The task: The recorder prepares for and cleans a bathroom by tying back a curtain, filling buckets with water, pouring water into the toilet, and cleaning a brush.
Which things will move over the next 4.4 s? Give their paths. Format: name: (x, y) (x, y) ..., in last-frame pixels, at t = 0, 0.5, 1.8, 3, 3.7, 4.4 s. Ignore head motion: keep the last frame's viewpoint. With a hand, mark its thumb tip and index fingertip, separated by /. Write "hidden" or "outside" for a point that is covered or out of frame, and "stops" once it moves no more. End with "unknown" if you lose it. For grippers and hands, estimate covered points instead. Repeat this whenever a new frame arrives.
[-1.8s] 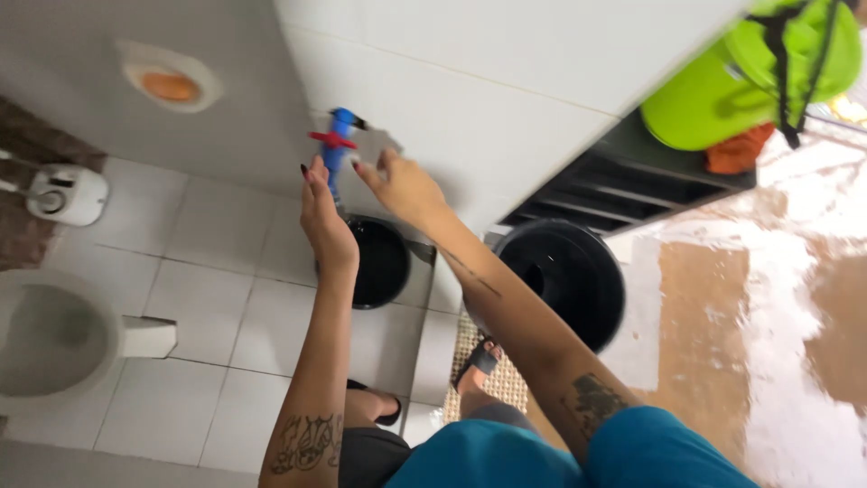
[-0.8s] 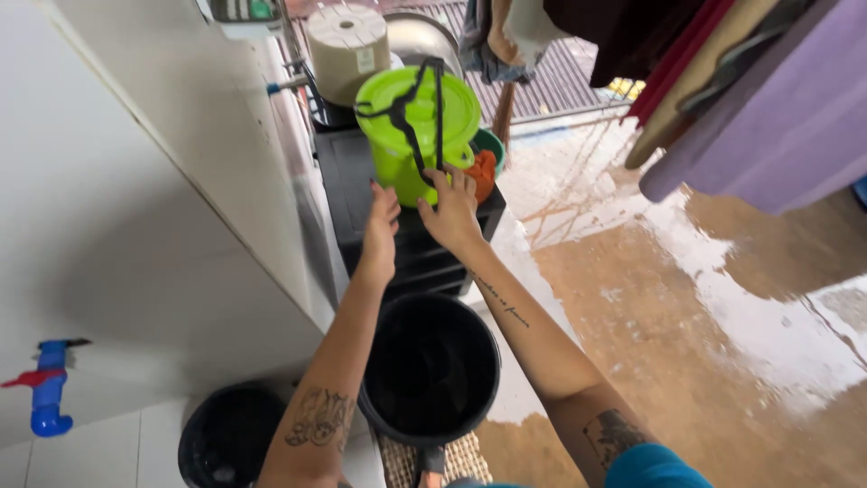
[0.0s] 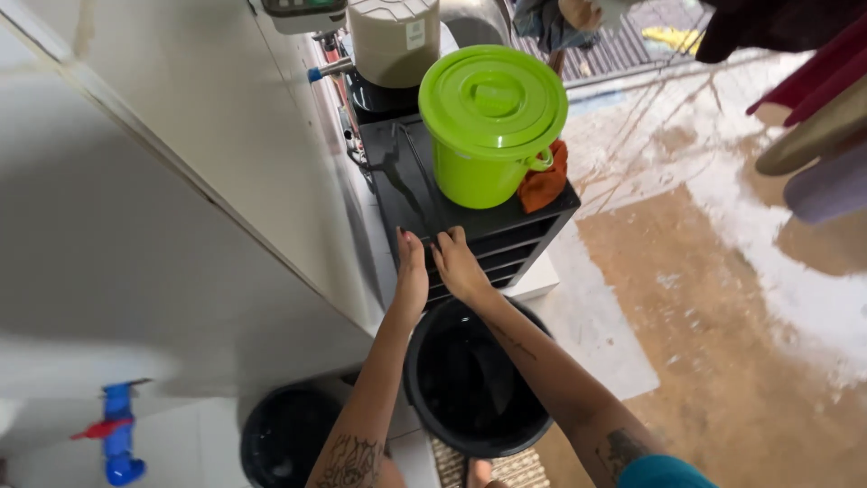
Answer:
black clothes hanger: (406, 183) (406, 188) (438, 150) stops
lime green bucket lid: (492, 98) (492, 98) (484, 74) (383, 223) (394, 187) (394, 187)
lime green bucket: (485, 160) (485, 160) (485, 160) (492, 140) (491, 186) (511, 182)
dark green mug: hidden hidden hidden (488, 168) (488, 168) (480, 189)
left hand: (409, 233)/(400, 229) (416, 238)/(411, 235) (442, 156)/(420, 160) (362, 254)/(353, 270) (442, 217)/(430, 193) (452, 216)/(452, 208)
right hand: (432, 246)/(437, 241) (428, 248)/(442, 241) (525, 78)/(547, 44) (484, 209)/(486, 191) (489, 283)/(480, 263) (470, 216)/(466, 169)

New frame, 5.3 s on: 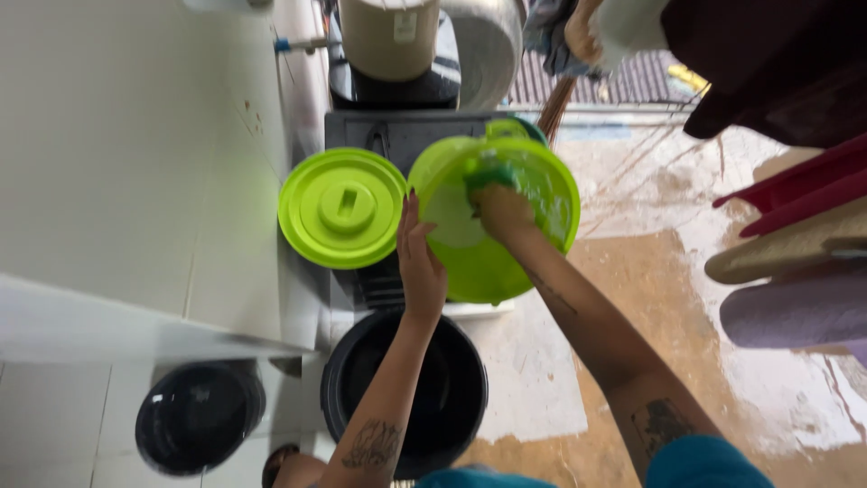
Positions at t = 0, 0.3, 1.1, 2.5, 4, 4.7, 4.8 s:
lime green bucket: (493, 214) (491, 209) (471, 148) (485, 172) stops
dark green mug: (490, 183) (477, 204) (504, 131) (167, 459) (172, 466) (457, 177) (477, 151)
left hand: (430, 233)/(434, 225) (424, 234)/(428, 227) (424, 141)/(402, 114) outside outside (379, 242)/(341, 206) (394, 219)/(370, 196)
right hand: (469, 218)/(470, 210) (459, 233)/(460, 226) (534, 154)/(535, 155) (185, 483)/(179, 478) (187, 480)/(187, 479) (475, 216)/(477, 211) (483, 187)/(490, 174)

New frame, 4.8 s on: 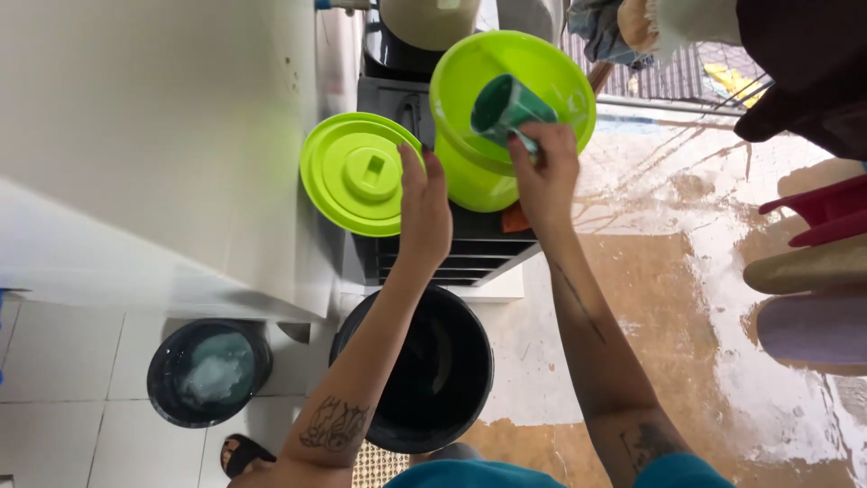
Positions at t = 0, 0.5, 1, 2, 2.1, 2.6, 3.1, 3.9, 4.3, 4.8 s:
lime green bucket lid: (367, 174) (372, 180) (479, 111) hidden hidden hidden hidden hidden hidden hidden
dark green mug: (511, 113) (495, 146) hidden hidden hidden hidden hidden hidden hidden hidden
black water dipper: hidden hidden hidden hidden hidden (417, 333) (443, 345) (404, 363) (250, 450) outside
left hand: (434, 157)/(408, 141) (352, 213)/(353, 208) (391, 202)/(377, 173) (399, 328)/(404, 321) (399, 336)/(399, 339) (391, 350)/(393, 353) (395, 362)/(385, 364) (358, 401)/(359, 398) (232, 471)/(234, 460) outside
right hand: (518, 140)/(525, 128) (353, 249)/(351, 198) (527, 155)/(550, 151) (460, 349)/(463, 340) (449, 364)/(447, 362) (408, 361)/(412, 358) (427, 370)/(439, 363) (420, 389)/(426, 399) (290, 464)/(306, 485) outside

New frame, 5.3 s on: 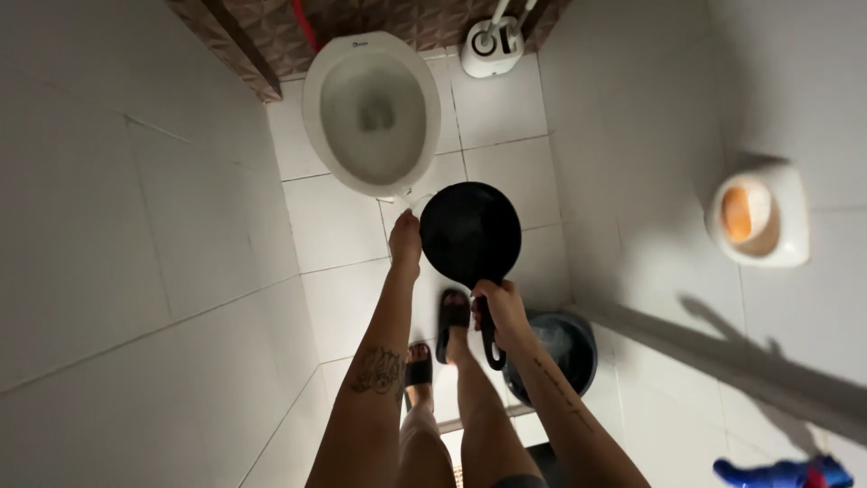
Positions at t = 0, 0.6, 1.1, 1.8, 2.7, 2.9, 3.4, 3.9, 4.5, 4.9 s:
black water dipper: (470, 233) (451, 199) (471, 191) (489, 178) (499, 179) (508, 197) (526, 247) (573, 381) outside outside
left hand: (411, 217)/(409, 209) (382, 194)/(400, 203) (421, 204)/(424, 198) (428, 210)/(430, 198) (435, 208)/(435, 204) (437, 217)/(438, 212) (459, 268)/(465, 258) (497, 339)/(496, 329) outside (597, 476)/(582, 469)
right hand: (476, 287)/(476, 297) (464, 257)/(468, 258) (473, 243)/(477, 243) (472, 229)/(481, 228) (476, 253)/(488, 241) (479, 258)/(493, 248) (497, 319)/(510, 305) (536, 412)/(532, 409) outside outside

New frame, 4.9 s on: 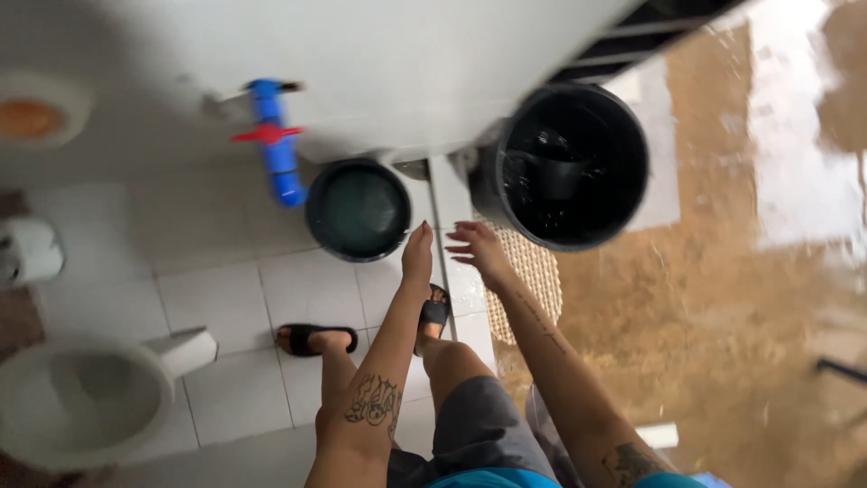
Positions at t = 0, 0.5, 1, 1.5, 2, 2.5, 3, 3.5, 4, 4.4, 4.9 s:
long-handled scrub brush: outside outside outside outside outside outside outside outside (61, 211) (158, 192) (138, 174)
left hand: (425, 225)/(429, 222) (318, 269)/(326, 262) (154, 326)/(171, 313) outside outside outside outside outside (141, 206)/(180, 192) (202, 188)/(239, 186) (259, 164)/(287, 173)
right hand: (462, 229)/(456, 223) (332, 267)/(328, 264) (161, 323)/(165, 320) outside outside outside outside outside (253, 231)/(243, 220) (271, 208)/(277, 197) (257, 210)/(250, 193)

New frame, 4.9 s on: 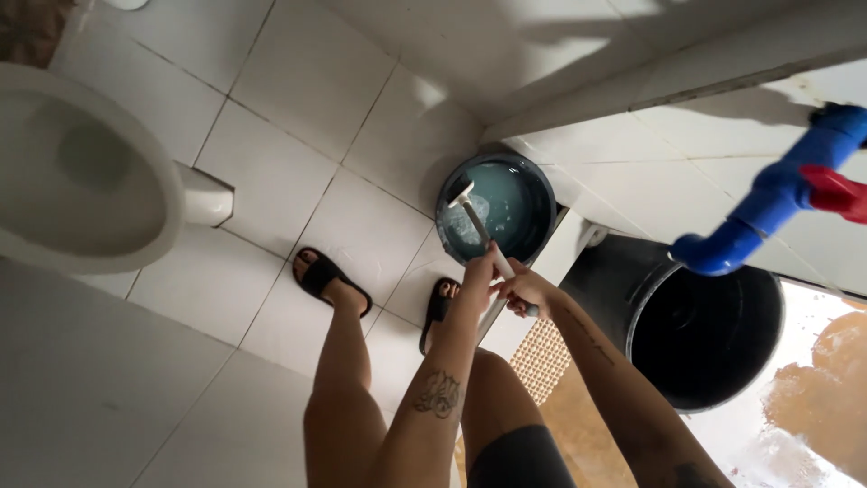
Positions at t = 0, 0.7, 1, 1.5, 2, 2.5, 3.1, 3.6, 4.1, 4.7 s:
long-handled scrub brush: (488, 241) (464, 232) (431, 232) (355, 235) (328, 240) (348, 250) (366, 276) (360, 272) (366, 260) (362, 252)
small black pail: (496, 209) (490, 215) (457, 203) (382, 200) (313, 211) (329, 244) stops
left hand: (493, 243)/(502, 259) (476, 247)/(475, 249) (443, 240)/(444, 237) (374, 239)/(377, 237) (350, 233)/(353, 239) (334, 215)/(336, 223) (340, 193)/(336, 196) (338, 185)/(334, 185) (337, 180)/(329, 184) (336, 176)/(326, 179)
right hand: (500, 296)/(495, 275) (471, 275)/(466, 246) (439, 269)/(433, 241) (371, 264)/(362, 240) (349, 259)/(335, 231) (390, 245)/(371, 238) (398, 251)/(392, 238) (388, 241)/(386, 229) (391, 233)/(394, 218) (387, 230)/(375, 217)

